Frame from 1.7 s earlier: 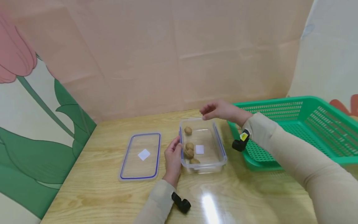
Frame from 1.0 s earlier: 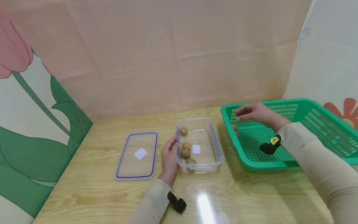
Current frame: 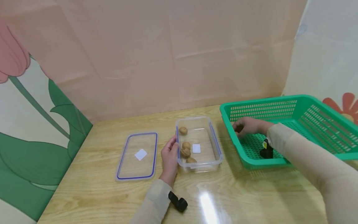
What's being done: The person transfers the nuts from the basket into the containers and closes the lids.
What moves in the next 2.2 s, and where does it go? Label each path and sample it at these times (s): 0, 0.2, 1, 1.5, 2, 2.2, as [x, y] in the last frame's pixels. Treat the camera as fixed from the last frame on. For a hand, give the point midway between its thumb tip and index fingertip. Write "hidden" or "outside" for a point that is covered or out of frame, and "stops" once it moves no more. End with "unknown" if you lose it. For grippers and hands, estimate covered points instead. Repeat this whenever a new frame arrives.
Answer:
brown walnut: [237, 134] [237, 134] [237, 130] [235, 120] [227, 111] [219, 112]
right hand: [241, 135] [241, 137] [242, 131] [241, 120] [233, 111] [227, 110]

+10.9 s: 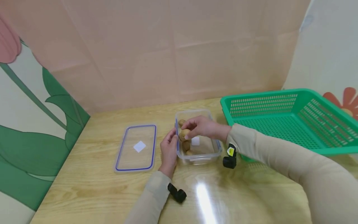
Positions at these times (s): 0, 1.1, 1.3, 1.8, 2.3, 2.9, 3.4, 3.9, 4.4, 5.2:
brown walnut: [185, 134] [184, 146] stops
clear plastic lid with blue seal: [137, 148] [137, 148] [137, 148] [137, 148] [137, 148] [137, 148] [137, 147] [131, 145] [155, 135] [189, 132]
left hand: [183, 131] [183, 132] [183, 132] [181, 132] [135, 124] [116, 145] [122, 145] [116, 145] [139, 138] [172, 135]
right hand: [191, 134] [189, 148] [189, 149] [186, 140] [169, 119] [162, 141] [161, 143] [157, 140] [182, 132] [220, 132]

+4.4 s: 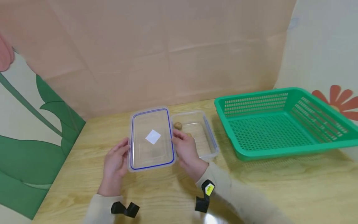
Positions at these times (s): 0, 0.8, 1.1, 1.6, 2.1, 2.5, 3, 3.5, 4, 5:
clear plastic lid with blue seal: [152, 139] [185, 134] [187, 123] [190, 115] [185, 121] [185, 131] [189, 133] [192, 135] stops
left hand: [135, 142] [169, 138] [170, 132] [169, 124] [165, 130] [166, 130] [172, 138] [177, 140] [178, 139] [180, 140]
right hand: [178, 134] [215, 132] [219, 126] [220, 121] [221, 123] [217, 128] [218, 131] [221, 134] stops

